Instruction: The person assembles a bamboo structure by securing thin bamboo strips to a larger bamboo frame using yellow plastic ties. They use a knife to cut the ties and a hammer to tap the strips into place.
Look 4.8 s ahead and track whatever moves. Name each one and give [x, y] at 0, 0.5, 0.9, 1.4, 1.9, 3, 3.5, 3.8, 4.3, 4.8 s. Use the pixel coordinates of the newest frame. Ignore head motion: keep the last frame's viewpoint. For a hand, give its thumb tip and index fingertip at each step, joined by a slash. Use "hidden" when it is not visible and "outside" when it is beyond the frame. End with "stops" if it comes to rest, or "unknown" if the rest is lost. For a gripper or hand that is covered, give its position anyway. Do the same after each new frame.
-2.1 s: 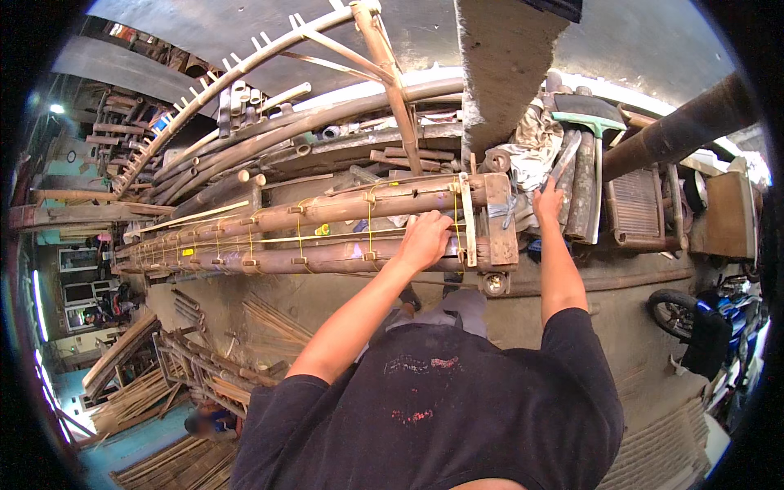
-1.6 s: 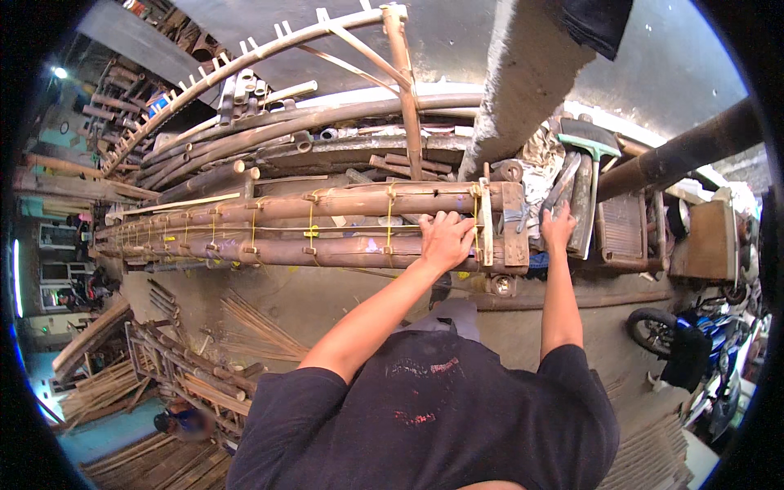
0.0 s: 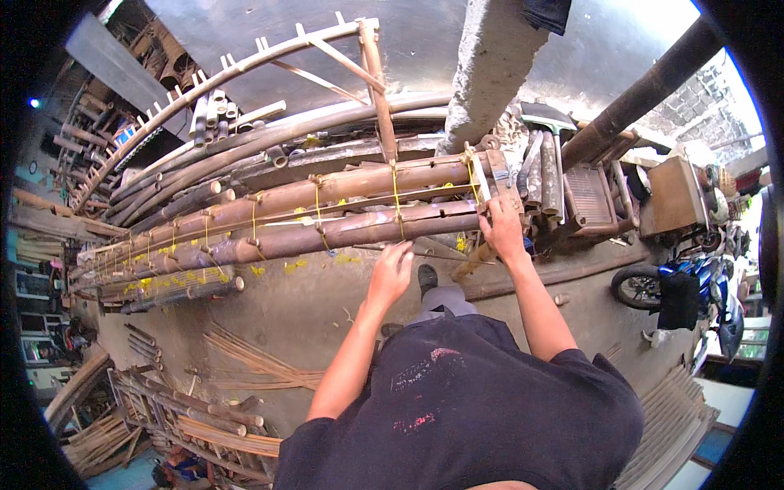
long dark-handled knife: [529, 163] [529, 163] [529, 163] [532, 161] [548, 209] [527, 158] hidden hidden hidden hidden
left hand: [410, 256]/[409, 247] [449, 202]/[450, 192] [449, 206]/[449, 197] [455, 210]/[455, 195] [462, 196]/[471, 177] [444, 204]/[447, 190] [390, 269]/[384, 257] [374, 328]/[367, 321] [376, 366]/[374, 367] [375, 365]/[376, 368]
right hand: [484, 218]/[490, 206] [491, 220]/[492, 207] [531, 189]/[537, 183] [514, 185]/[529, 185] [528, 239]/[534, 241] [521, 191]/[531, 184] [507, 166]/[514, 161] [515, 131]/[522, 127] [384, 317]/[370, 311] [396, 336]/[385, 329]

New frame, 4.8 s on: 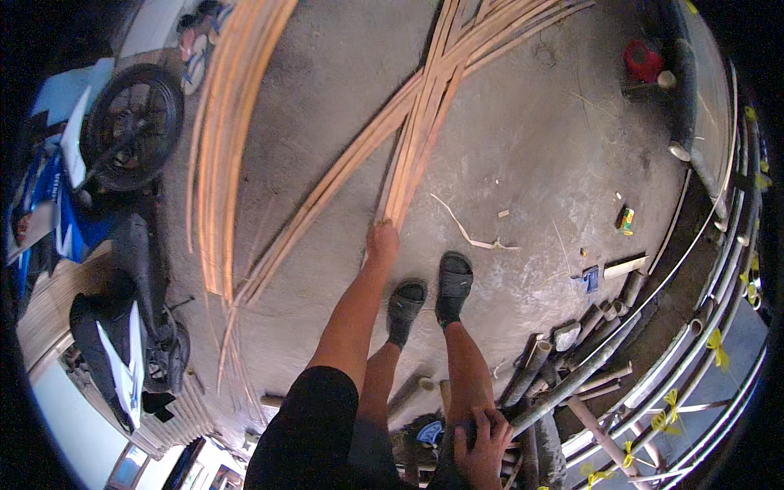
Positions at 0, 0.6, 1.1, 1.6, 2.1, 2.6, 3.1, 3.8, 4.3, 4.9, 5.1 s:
left hand: [394, 231]/[389, 224] [388, 244]/[383, 239] unknown
right hand: [458, 432]/[478, 409] [452, 424]/[476, 404] [434, 479]/[492, 447] outside outside outside outside unknown

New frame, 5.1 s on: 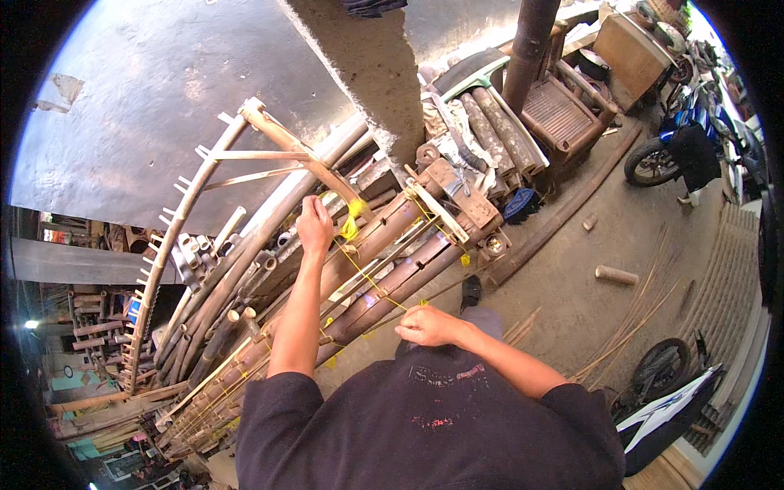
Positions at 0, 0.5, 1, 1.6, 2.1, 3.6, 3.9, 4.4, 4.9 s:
yellow string bundle: [423, 304] [425, 326] hidden hidden hidden hidden hidden hidden hidden
yellow string bundle: hidden [463, 259] [335, 268] [350, 263] [316, 197] hidden hidden hidden hidden
yellow string bundle: hidden hidden hidden hidden hidden hidden hidden [220, 305] [236, 332]
left hand: [322, 203]/[319, 202] [406, 227]/[401, 225] [418, 230]/[412, 230] [408, 196]/[411, 200] [352, 191]/[347, 189] [307, 304]/[315, 304] [295, 262]/[298, 261] [287, 347]/[284, 336] [275, 346]/[279, 343]
right hand: [398, 334]/[412, 334] [457, 263]/[452, 262] [348, 234]/[356, 228] [448, 285]/[461, 287] [431, 293]/[440, 291] [338, 370]/[355, 371] [337, 370]/[345, 364] [238, 353]/[240, 356] [237, 374]/[251, 378]

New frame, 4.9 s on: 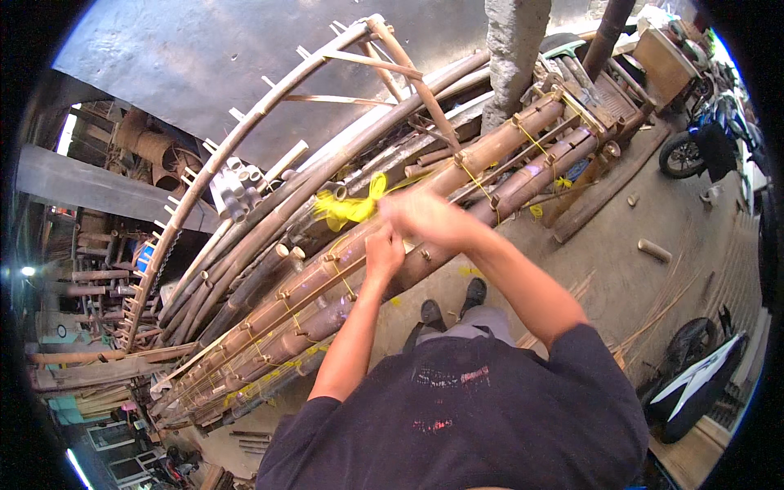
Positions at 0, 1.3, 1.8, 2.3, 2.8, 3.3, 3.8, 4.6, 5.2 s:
yellow string bundle: hidden [254, 254] [277, 257] hidden hidden hidden hidden hidden hidden
left hand: [402, 227]/[402, 228] [355, 263]/[358, 256] [325, 215]/[332, 217] [292, 289]/[293, 283] [303, 293]/[306, 291] [287, 241]/[293, 242] [275, 324]/[271, 313] [242, 284]/[250, 282] [244, 343]/[243, 333]
right hand: [385, 222]/[396, 237] [313, 230]/[334, 227] [350, 334]/[364, 334] [340, 319]/[327, 325] [263, 277]/[280, 284] [313, 353]/[326, 353] [253, 343]/[251, 345] [272, 373]/[287, 376] [254, 362]/[250, 363]

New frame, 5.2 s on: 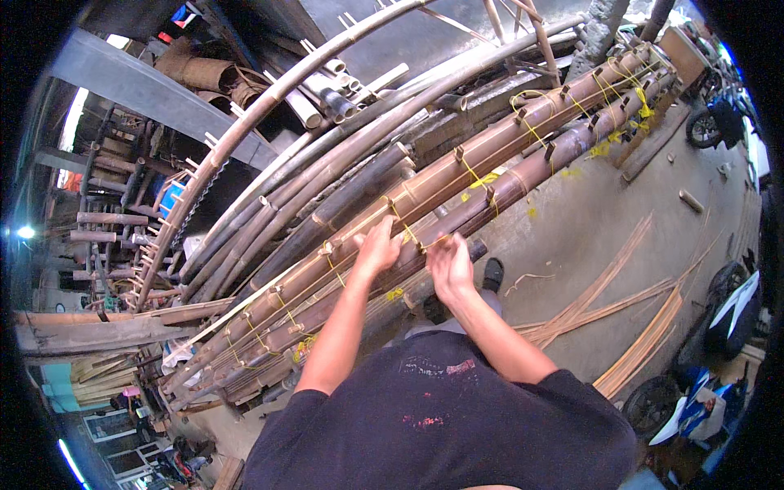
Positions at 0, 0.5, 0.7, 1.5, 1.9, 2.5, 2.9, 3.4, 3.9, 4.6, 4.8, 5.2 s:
yellow string bundle: hidden hidden hidden hidden [253, 240] [309, 194] hidden hidden hidden hidden hidden hidden
yellow string bundle: hidden hidden hidden hidden hidden hidden hidden [198, 275] [226, 314] hidden hidden hidden
yellow string bundle: hidden hidden hidden hidden hidden hidden hidden hidden [302, 338] [366, 328] hidden hidden
left hand: [398, 231]/[392, 220] [392, 220]/[392, 226] [394, 218]/[394, 226] [345, 272]/[339, 262] [340, 262]/[342, 260] [311, 212]/[319, 212] [281, 262]/[283, 259] [303, 294]/[305, 288] [271, 266]/[282, 268] [254, 321]/[257, 318] [270, 329]/[270, 320] [273, 322]/[274, 316]
right hand: [442, 238]/[429, 245] [364, 199]/[384, 214] [408, 290]/[425, 294] [378, 282]/[368, 285] [303, 244]/[326, 236] [356, 335]/[372, 334] [325, 352]/[326, 345] [261, 273]/[280, 263] [305, 363]/[324, 363] [370, 341]/[353, 338] [307, 347]/[299, 354] [227, 302]/[244, 301]

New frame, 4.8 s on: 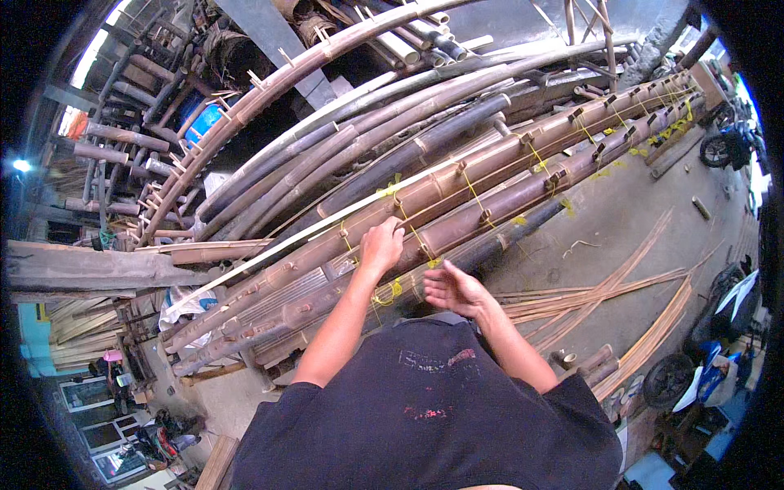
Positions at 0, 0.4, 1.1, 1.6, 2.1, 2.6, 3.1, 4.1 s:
yellow string bundle: hidden [258, 117] [342, 121] hidden hidden hidden hidden hidden
yellow string bundle: hidden hidden hidden hidden [290, 244] [354, 203] [398, 179] hidden
left hand: [404, 231]/[399, 222] [407, 224]/[400, 220] [388, 159]/[390, 164] [354, 252]/[352, 250] [357, 248]/[358, 247] [342, 192]/[349, 194] [344, 238]/[341, 233] [360, 256]/[357, 251]
right hand: [457, 254]/[437, 266] [367, 178]/[387, 183] [418, 287]/[434, 292] [403, 276]/[385, 286] [323, 215]/[341, 212] [357, 314]/[377, 316] [357, 311]/[372, 314] [341, 315]/[362, 319]

